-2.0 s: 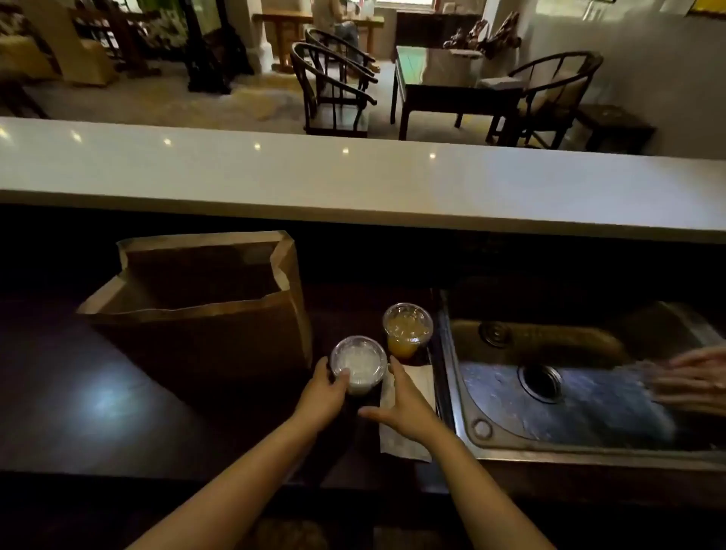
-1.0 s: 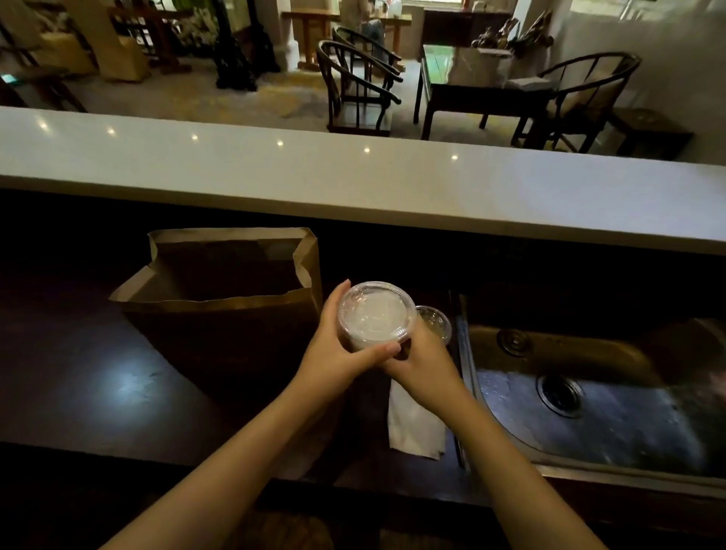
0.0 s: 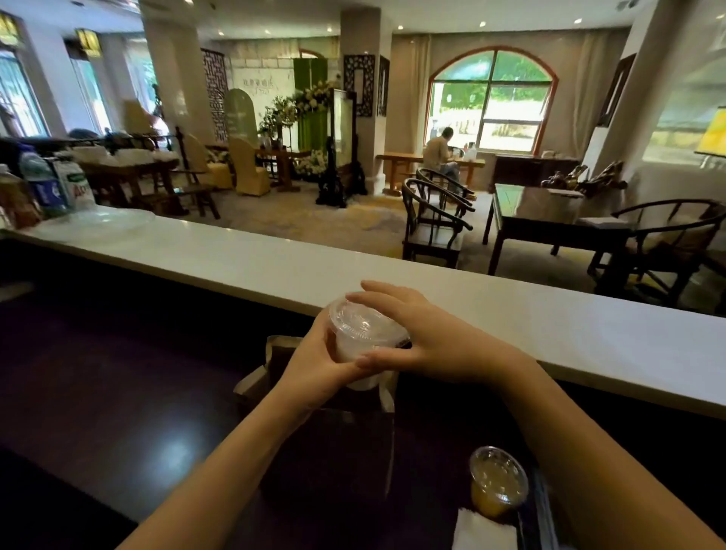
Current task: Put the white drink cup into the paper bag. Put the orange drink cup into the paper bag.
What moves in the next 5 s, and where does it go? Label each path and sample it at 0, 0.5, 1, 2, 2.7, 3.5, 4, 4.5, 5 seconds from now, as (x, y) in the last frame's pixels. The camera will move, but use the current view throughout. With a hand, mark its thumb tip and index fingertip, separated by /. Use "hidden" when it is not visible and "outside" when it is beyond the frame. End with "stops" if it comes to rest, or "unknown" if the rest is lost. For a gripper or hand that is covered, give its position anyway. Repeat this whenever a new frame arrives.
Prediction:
white drink cup: (365, 337) (318, 331) (314, 337) hidden hidden hidden (305, 439) stops
left hand: (389, 364)/(364, 298) (328, 353)/(315, 292) (288, 358)/(291, 332) (264, 399)/(278, 327) (261, 433)/(271, 339) (260, 432)/(273, 331) (301, 370)/(310, 316) (493, 474)/(478, 425) (487, 476)/(477, 455)
right hand: (354, 358)/(340, 291) (310, 351)/(277, 289) (311, 362)/(274, 304) (312, 430)/(276, 414) (305, 474)/(280, 456) (311, 468)/(267, 443) (373, 410)/(349, 360) (510, 516)/(523, 436) (479, 500)/(516, 454)

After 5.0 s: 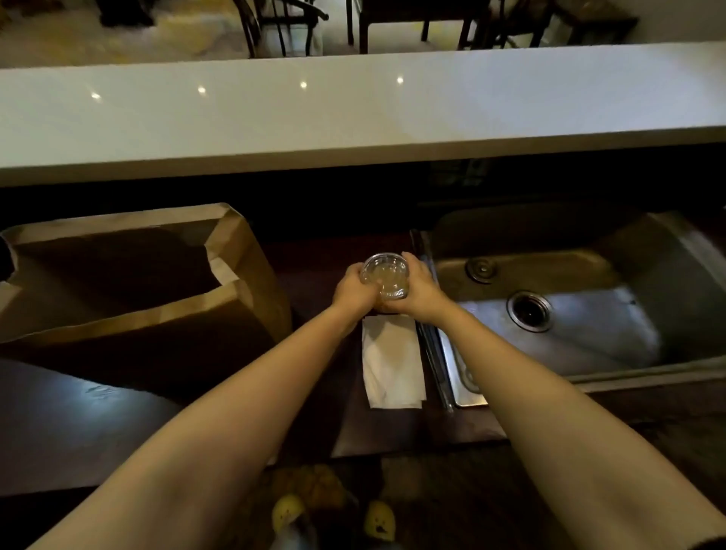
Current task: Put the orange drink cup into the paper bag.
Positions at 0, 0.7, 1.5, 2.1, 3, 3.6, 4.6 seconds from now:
orange drink cup: (385, 278) (337, 188) (165, 188) (74, 239) (189, 333) hidden (211, 347)
left hand: (380, 283)/(368, 268) (370, 218)/(317, 152) (208, 235)/(145, 147) (56, 279)/(40, 236) (106, 366)/outside (142, 354)/(52, 232) (122, 364)/(67, 239)
right hand: (377, 305)/(403, 252) (329, 220)/(334, 120) (177, 237)/(36, 126) (84, 272)/outside (215, 344)/(132, 320) (249, 356)/(201, 356) (261, 341)/(194, 347)

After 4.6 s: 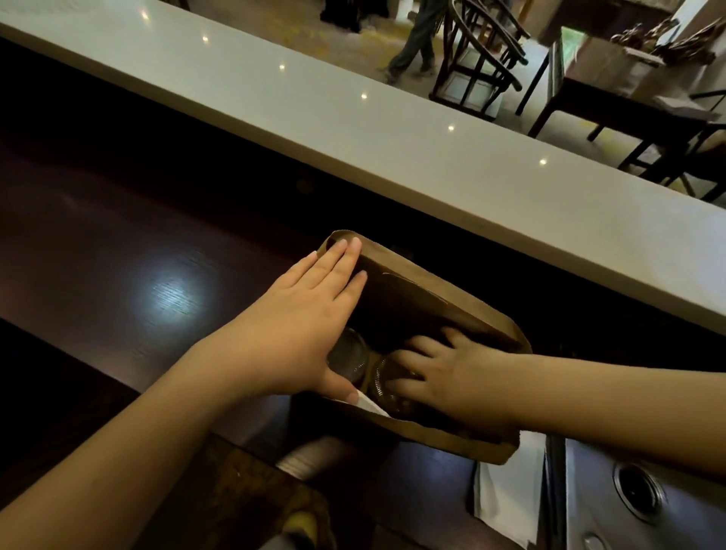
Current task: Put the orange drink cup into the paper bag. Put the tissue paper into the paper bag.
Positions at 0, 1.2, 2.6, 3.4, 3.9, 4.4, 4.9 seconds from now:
white tissue paper: (512, 490) (512, 490) (601, 391) (467, 281) (385, 321) (360, 322) (382, 337)
left hand: (367, 387)/(373, 255) (471, 328)/(475, 270) (609, 393)/(620, 377) (464, 234)/(488, 188) (366, 249)/(384, 255) (355, 284)/(399, 261) (360, 314)/(409, 266)
right hand: (446, 410)/(380, 377) (564, 397)/(535, 362) (622, 403)/(610, 378) (489, 252)/(484, 255) (412, 315)/(415, 306) (402, 323)/(396, 310) (368, 381)/(372, 334)

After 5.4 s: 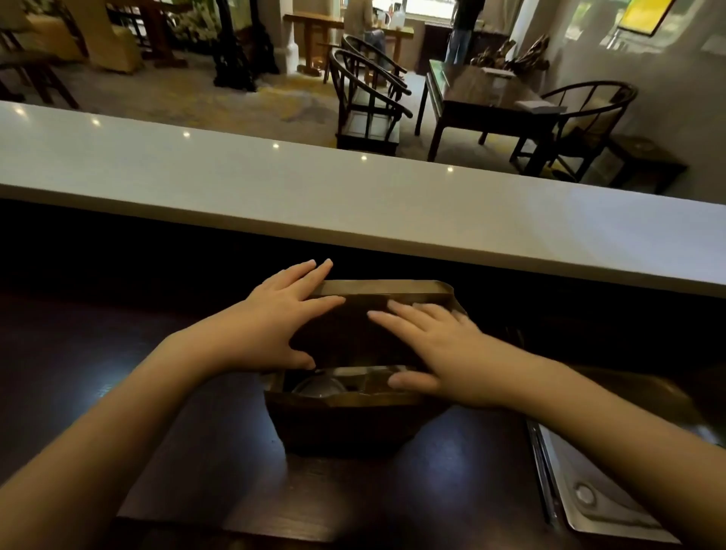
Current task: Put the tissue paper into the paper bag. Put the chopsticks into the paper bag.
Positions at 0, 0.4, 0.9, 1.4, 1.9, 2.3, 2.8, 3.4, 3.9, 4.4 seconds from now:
wrapped black chopsticks: (541, 474) (541, 474) (525, 419) (532, 396) (610, 305) (485, 277) hidden hidden hidden hidden
left hand: (318, 359)/(351, 288) (547, 392)/(563, 370) (520, 444)/(514, 434) (528, 393)/(528, 390) (589, 302)/(604, 291) (432, 286)/(448, 253) (331, 381)/(318, 287) (324, 387)/(304, 286) (328, 397)/(329, 291) (309, 393)/(308, 340)
right hand: (384, 375)/(365, 304) (546, 393)/(539, 362) (537, 447)/(537, 434) (525, 420)/(530, 413) (591, 309)/(585, 293) (493, 209)/(476, 202) (349, 354)/(341, 346) (331, 397)/(317, 345) (372, 383)/(362, 317) (452, 389)/(448, 336)

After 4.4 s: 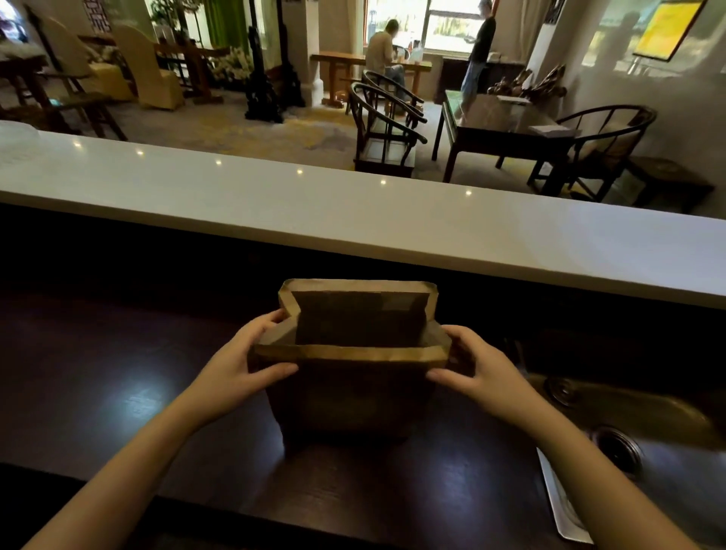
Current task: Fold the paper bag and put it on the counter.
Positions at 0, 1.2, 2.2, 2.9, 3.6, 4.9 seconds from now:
brown paper bag: (354, 361) (430, 370) (428, 382) (455, 337) (497, 142) (479, 159)
left hand: (295, 372)/(296, 327) (381, 286)/(378, 276) (394, 328)/(389, 329) (403, 262)/(402, 262) (473, 39)/(466, 45) (451, 79)/(448, 76)
right hand: (427, 377)/(427, 331) (493, 310)/(491, 295) (476, 329)/(469, 327) (513, 270)/(511, 275) (578, 51)/(570, 56) (551, 107)/(558, 89)

